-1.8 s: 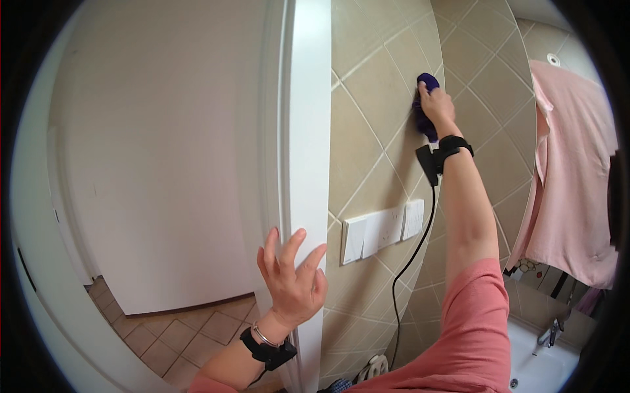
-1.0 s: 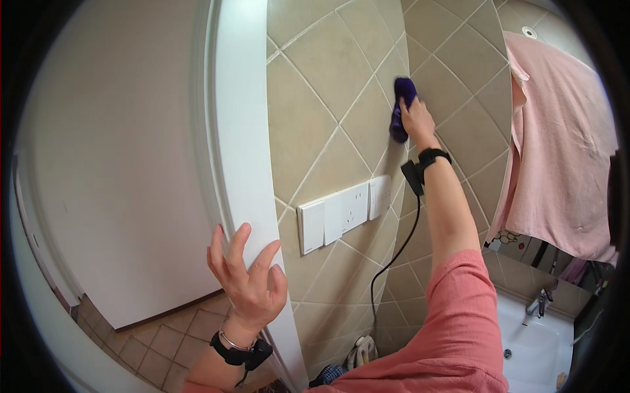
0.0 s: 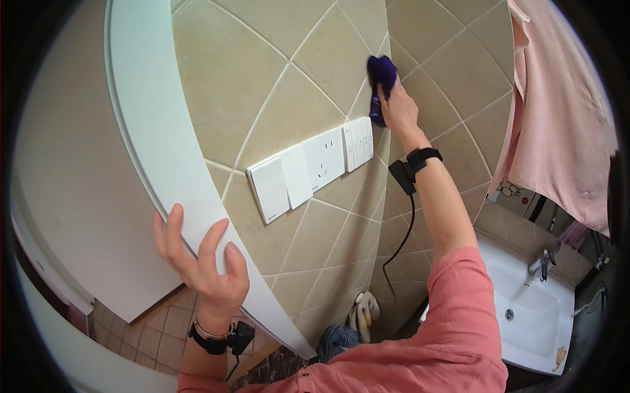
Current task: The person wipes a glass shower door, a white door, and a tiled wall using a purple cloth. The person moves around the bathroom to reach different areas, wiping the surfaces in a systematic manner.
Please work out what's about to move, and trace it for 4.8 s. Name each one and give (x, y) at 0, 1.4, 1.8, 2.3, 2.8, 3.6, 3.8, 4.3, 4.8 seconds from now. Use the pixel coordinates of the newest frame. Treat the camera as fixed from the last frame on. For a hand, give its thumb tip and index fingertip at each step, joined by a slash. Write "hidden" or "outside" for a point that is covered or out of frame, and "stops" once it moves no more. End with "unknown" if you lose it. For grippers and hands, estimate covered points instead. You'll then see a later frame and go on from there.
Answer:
purple cloth: (381, 84) (347, 193) (344, 226) (345, 203) (299, 320) (259, 336) (222, 314) (164, 176) (211, 261)
left hand: (222, 247)/(220, 223) (211, 246)/(215, 218) (215, 244)/(216, 219) (221, 234)/(233, 209) (227, 234)/(234, 212) (239, 330)/(222, 300) (240, 333)/(218, 302) (165, 198)/(140, 162) (208, 271)/(192, 247)
right hand: (377, 87)/(388, 74) (345, 204)/(354, 182) (336, 230)/(347, 216) (334, 209)/(345, 195) (296, 328)/(296, 308) (272, 330)/(257, 308) (240, 338)/(224, 298) (236, 287)/(240, 248) (240, 295)/(244, 247)

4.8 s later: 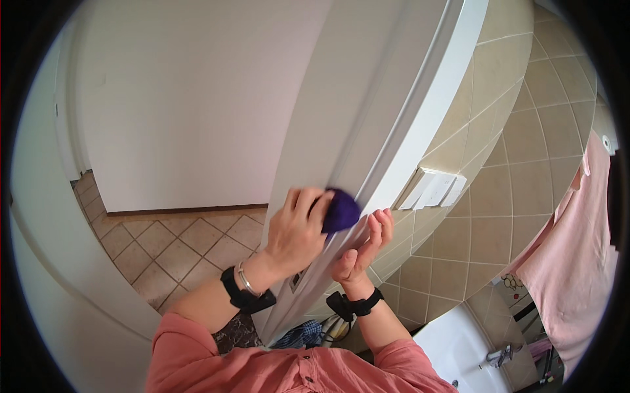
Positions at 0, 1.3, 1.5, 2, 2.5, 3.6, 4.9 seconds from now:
purple cloth: (338, 210) (267, 273) (288, 210) (278, 303) (258, 315) (127, 320) hidden
left hand: (321, 216)/(332, 190) (267, 257)/(262, 255) (286, 214)/(279, 205) (279, 295)/(277, 303) (258, 306)/(253, 315) (152, 380)/(140, 363) unknown
right hand: (347, 250)/(369, 215) (353, 246)/(377, 212) (357, 245)/(384, 212) (368, 234)/(388, 204) (367, 249)/(375, 227) (121, 312)/(120, 302) unknown

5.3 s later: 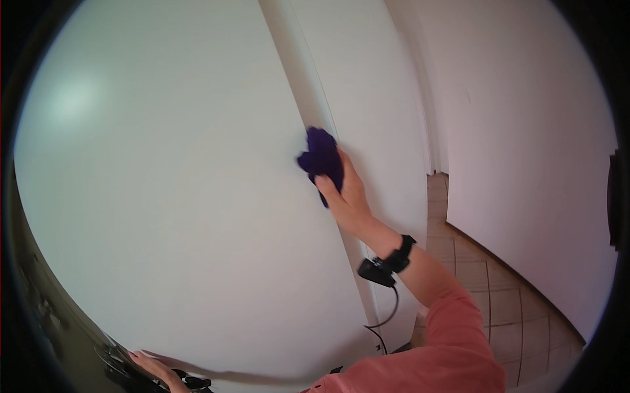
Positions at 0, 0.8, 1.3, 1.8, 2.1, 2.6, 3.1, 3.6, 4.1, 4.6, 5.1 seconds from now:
purple cloth: (322, 160) (316, 35) (332, 89) (363, 171) (371, 213) (368, 192) (372, 230) (378, 250) (370, 231) (378, 272) (378, 271)
white door with black handle: (182, 192) (216, 186) (246, 188) (278, 212) (283, 218) (286, 228) (288, 225) (292, 234) (285, 247) (288, 267) (279, 291)
left hand: (132, 352)/(127, 351) (191, 334)/(185, 336) (220, 311)/(208, 317) (241, 314)/(227, 319) (246, 307)/(230, 311) (243, 307)/(227, 309) (246, 302)/(227, 309) (250, 297)/(231, 305) (245, 302)/(228, 307) (244, 300)/(228, 304) (236, 302)/(227, 304)
right hand: (313, 173)/(326, 142) (305, 53)/(303, 39) (331, 105)/(330, 97) (364, 193)/(362, 186) (373, 224)/(370, 219) (366, 208)/(363, 202) (374, 238)/(370, 233) (378, 258)/(375, 255) (372, 241)/(368, 237) (380, 279)/(377, 274) (380, 278)/(378, 271)

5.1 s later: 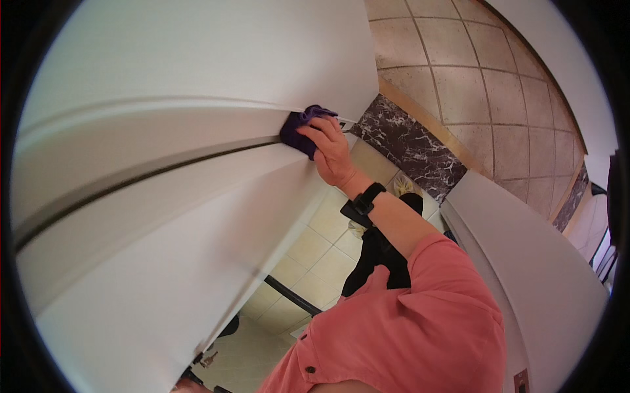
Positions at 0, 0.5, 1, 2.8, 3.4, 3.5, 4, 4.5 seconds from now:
purple cloth: (303, 128) (338, 130) (343, 137) (166, 286) (131, 373) hidden outside hidden
white door with black handle: (167, 270) (194, 265) (215, 258) (155, 208) (94, 283) (91, 290) hidden hidden
left hand: (167, 377)/(164, 368) (165, 351)/(163, 342) (166, 337)/(165, 330) (229, 330)/(228, 323) (195, 382)/(183, 362) (190, 377)/(181, 356) (182, 373)/(169, 355) (182, 379)/(166, 358)
right hand: (319, 148)/(303, 131) (345, 132)/(344, 127) (347, 136)/(347, 130) (181, 294)/(163, 284) (149, 364)/(142, 381) unknown

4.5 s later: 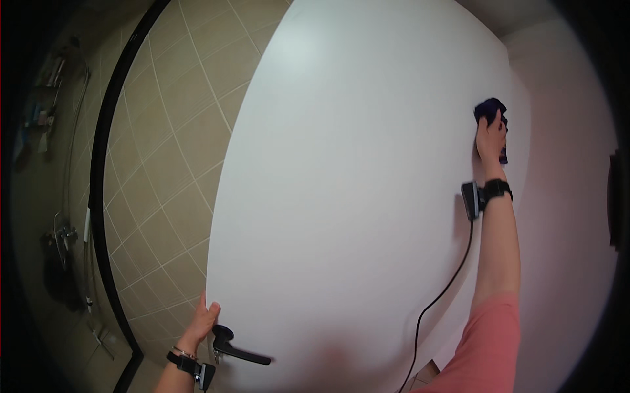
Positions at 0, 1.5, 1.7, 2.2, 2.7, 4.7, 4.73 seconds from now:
purple cloth: (490, 120) (299, 130) (256, 243) (236, 305) (278, 353) (395, 384) (396, 387)
white door with black handle: (354, 192) (331, 264) (332, 280) (328, 303) (331, 310) (290, 320) (292, 320)
left hand: (217, 303)/(214, 287) (224, 300)/(221, 285) (221, 298)/(219, 283) (218, 300)/(223, 290) (231, 276)/(212, 249) (198, 273)/(191, 256) (196, 271)/(190, 256)
right hand: (480, 114)/(494, 104) (303, 157)/(278, 129) (266, 266)/(247, 259) (243, 322)/(230, 315) (292, 365)/(283, 362) (377, 384)/(394, 388) (382, 385)/(395, 391)

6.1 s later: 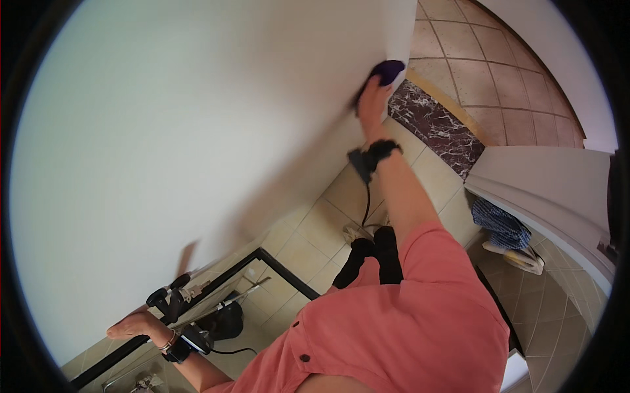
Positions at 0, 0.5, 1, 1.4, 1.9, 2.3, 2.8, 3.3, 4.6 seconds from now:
purple cloth: (382, 77) (280, 199) (303, 111) (238, 146) (242, 148) (238, 182) (207, 209) (262, 210) (308, 184)
white door with black handle: (187, 142) (185, 148) (159, 183) (138, 187) (128, 157) (135, 162) (140, 213) (158, 216) (209, 169)
left hand: (113, 308)/(117, 317) (115, 299)/(111, 315) (108, 316)/(125, 311) (110, 318)/(116, 304) (110, 315)/(104, 298) (109, 300)/(110, 300) (111, 313)/(110, 302) (116, 316)/(121, 309) (129, 302)/(116, 296)
right hand: (366, 79)/(384, 80) (269, 200)/(287, 184) (295, 136)/(313, 107) (237, 170)/(241, 146) (239, 159)/(255, 131) (234, 201)/(237, 178) (209, 232)/(187, 233) (265, 219)/(254, 214) (303, 185)/(318, 181)

